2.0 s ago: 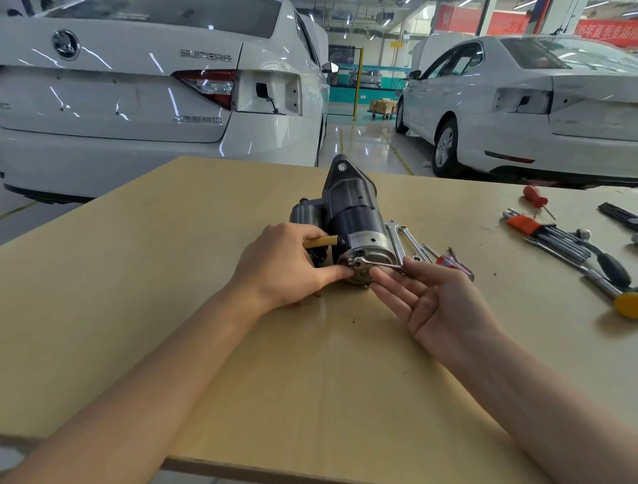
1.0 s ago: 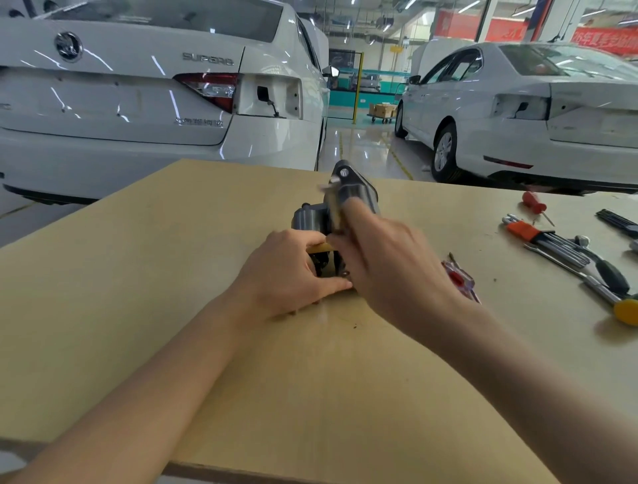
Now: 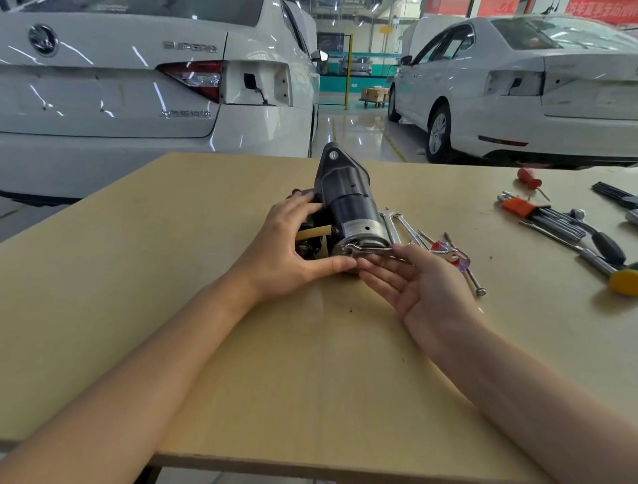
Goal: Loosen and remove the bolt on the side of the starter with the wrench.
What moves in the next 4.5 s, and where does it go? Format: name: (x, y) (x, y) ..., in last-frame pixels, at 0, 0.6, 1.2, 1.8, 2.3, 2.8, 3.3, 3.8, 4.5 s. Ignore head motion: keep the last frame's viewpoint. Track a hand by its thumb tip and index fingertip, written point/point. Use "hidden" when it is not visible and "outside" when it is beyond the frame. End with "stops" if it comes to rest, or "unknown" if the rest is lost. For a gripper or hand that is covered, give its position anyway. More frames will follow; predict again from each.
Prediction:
black and silver starter motor: (344, 208) (344, 208) (341, 187) (345, 208) stops
small combination wrench: (397, 250) (405, 245) (300, 205) (402, 252) (393, 251) (392, 254) (371, 199) (370, 215) (406, 243)
left hand: (355, 262)/(329, 199) (347, 256)/(330, 198) (343, 273)/(338, 211) (346, 275)/(325, 200) (352, 261)/(328, 200) (348, 256)/(328, 202) (348, 275)/(322, 200) (333, 268)/(319, 204) (347, 272)/(325, 202)
right hand: (386, 249)/(377, 251) (387, 244)/(389, 242) (315, 227)/(310, 229) (398, 237)/(389, 249) (388, 237)/(383, 243) (385, 249)/(380, 247) (355, 204)/(363, 204) (354, 219)/(346, 232) (406, 236)/(396, 240)

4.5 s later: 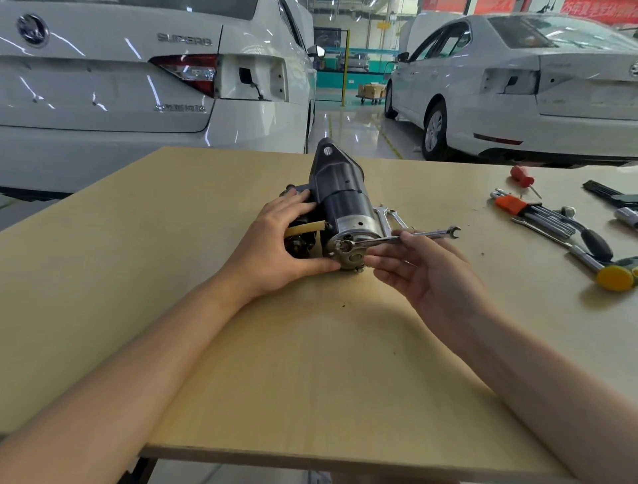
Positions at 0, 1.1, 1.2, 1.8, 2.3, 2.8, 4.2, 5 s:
small combination wrench: (399, 239) (355, 216) (401, 225) (387, 250) (275, 256) (397, 243) (370, 231) (399, 234)
left hand: (341, 267)/(319, 198) (340, 252)/(319, 202) (344, 260)/(319, 201) (349, 258)/(320, 194) (320, 233)/(313, 199) (343, 261)/(314, 191) (347, 269)/(318, 198) (344, 251)/(318, 196)
right hand: (399, 232)/(389, 236) (336, 223)/(334, 237) (393, 213)/(382, 234) (385, 247)/(378, 244) (291, 254)/(296, 251) (397, 232)/(386, 244) (349, 233)/(349, 252) (391, 221)/(378, 235)

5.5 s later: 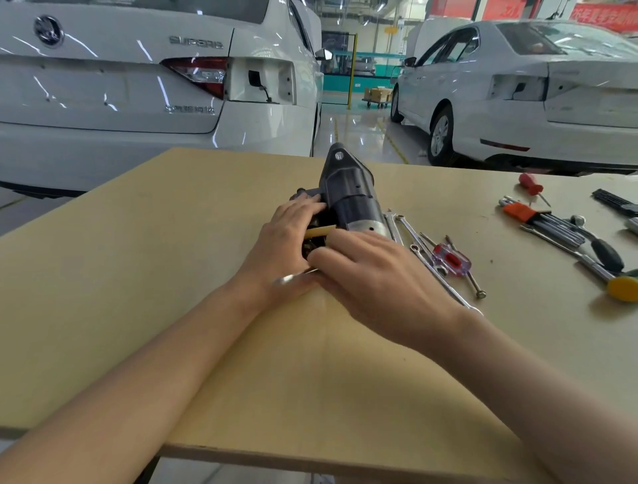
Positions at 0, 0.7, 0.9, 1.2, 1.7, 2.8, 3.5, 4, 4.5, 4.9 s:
small combination wrench: (307, 272) (403, 248) (402, 249) (410, 240) (288, 291) (404, 248) (291, 285) (404, 246) stops
left hand: (334, 245)/(325, 203) (356, 261)/(327, 199) (360, 260)/(327, 200) (352, 254)/(328, 199) (323, 251)/(325, 202) (354, 259)/(330, 201) (319, 245)/(323, 205) (358, 263)/(331, 199) (355, 255)/(330, 202) (355, 257)/(334, 205)
right hand: (317, 261)/(322, 264) (397, 238)/(385, 246) (397, 239)/(386, 246) (400, 232)/(398, 240) (307, 283)/(298, 280) (397, 240)/(385, 244) (298, 273)/(301, 270) (400, 238)/(394, 243) (396, 247)/(392, 245) (398, 242)/(392, 244)

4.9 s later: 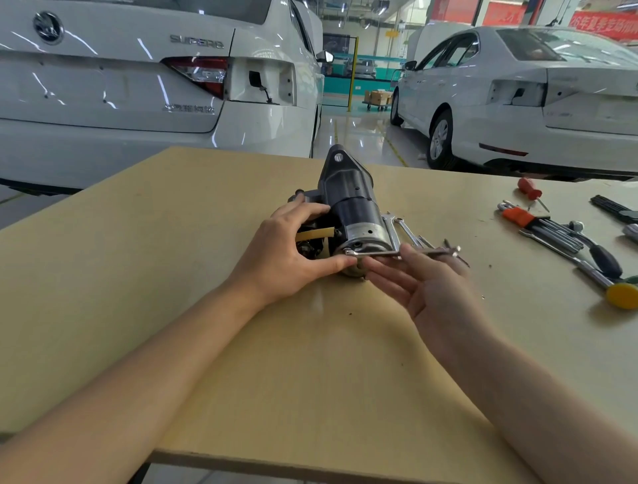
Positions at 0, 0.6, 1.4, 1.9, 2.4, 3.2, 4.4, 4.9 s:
small combination wrench: (403, 252) (283, 284) (404, 251) (312, 228) (404, 252) (356, 209) (405, 233) (346, 267)
left hand: (353, 260)/(332, 207) (319, 258)/(324, 204) (353, 266)/(332, 203) (343, 257)/(330, 208) (353, 277)/(331, 204) (356, 263)/(330, 207) (353, 259)/(328, 207) (340, 268)/(324, 197)
right hand: (396, 246)/(390, 247) (283, 282)/(292, 279) (402, 240)/(395, 248) (315, 236)/(319, 237) (409, 238)/(398, 251) (339, 217)/(342, 227) (398, 224)/(391, 232) (329, 273)/(330, 278)

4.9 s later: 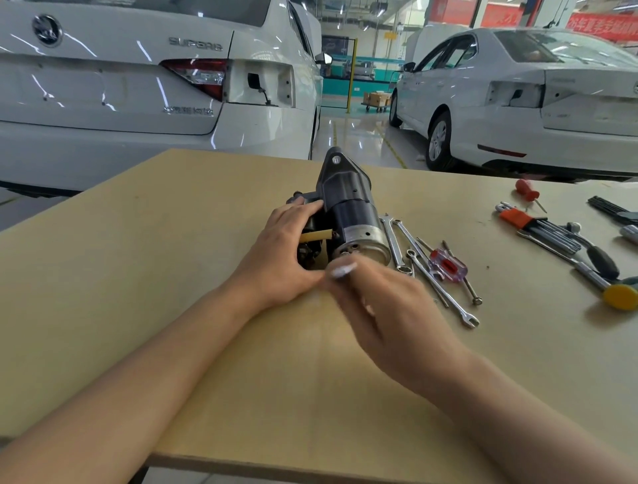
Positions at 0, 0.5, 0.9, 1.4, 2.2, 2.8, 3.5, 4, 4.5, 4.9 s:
small combination wrench: (344, 269) (397, 256) (397, 258) (288, 286) (418, 257) (425, 255) (433, 263) (478, 262) (466, 232) (519, 218)
small bolt: (346, 256) (346, 256) (346, 256) (346, 256) (346, 256) (347, 258) (381, 248) (443, 275) hidden hidden
left hand: (338, 269)/(322, 199) (353, 265)/(324, 202) (352, 263)/(327, 209) (318, 252)/(323, 206) (366, 276)/(333, 226) (351, 258)/(336, 249) (394, 259)/(381, 240) (265, 187)/(294, 187) (276, 205)/(285, 209) (299, 216)/(298, 218)
right hand: (326, 275)/(328, 280) (395, 245)/(387, 250) (393, 243)/(384, 249) (304, 277)/(303, 273) (412, 247)/(407, 252) (417, 244)/(412, 250) (385, 253)/(384, 267) (445, 275)/(474, 288) (454, 228)/(448, 241) (508, 234)/(498, 220)

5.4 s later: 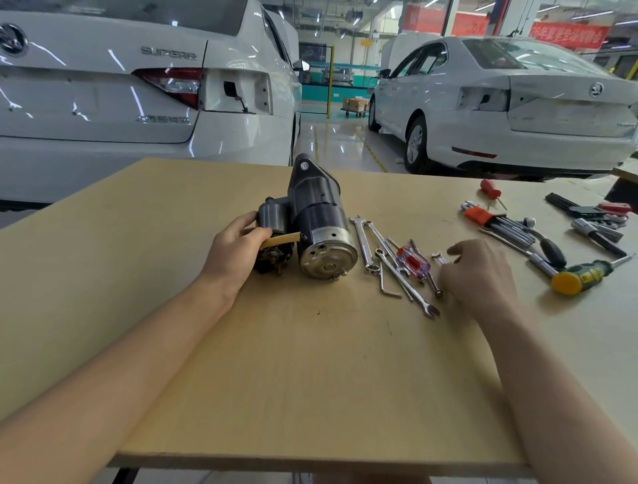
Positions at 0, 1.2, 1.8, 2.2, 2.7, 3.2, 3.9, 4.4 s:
black and silver starter motor: (312, 219) (298, 215) (318, 227) (308, 225) (314, 226) (319, 227) (310, 227) (311, 228)
small combination wrench: (444, 261) (453, 275) (453, 275) (453, 275) (453, 275) (453, 275) hidden hidden
large combination wrench: (364, 245) (356, 209) (368, 217) (377, 219) (480, 175) (407, 243) (428, 172) (421, 167)
left hand: (268, 226)/(266, 210) (268, 228)/(279, 222) (300, 215)/(303, 192) (305, 220)/(305, 188) (313, 218)/(325, 184) (348, 247)/(330, 185) (344, 233)/(331, 181) (347, 227)/(333, 178)
right hand: (453, 267)/(451, 253) (326, 212)/(354, 236) (341, 229)/(346, 244) (374, 213)/(360, 224) (436, 181)/(416, 183) (399, 218)/(386, 232) (381, 177)/(372, 197) (370, 183)/(371, 188)

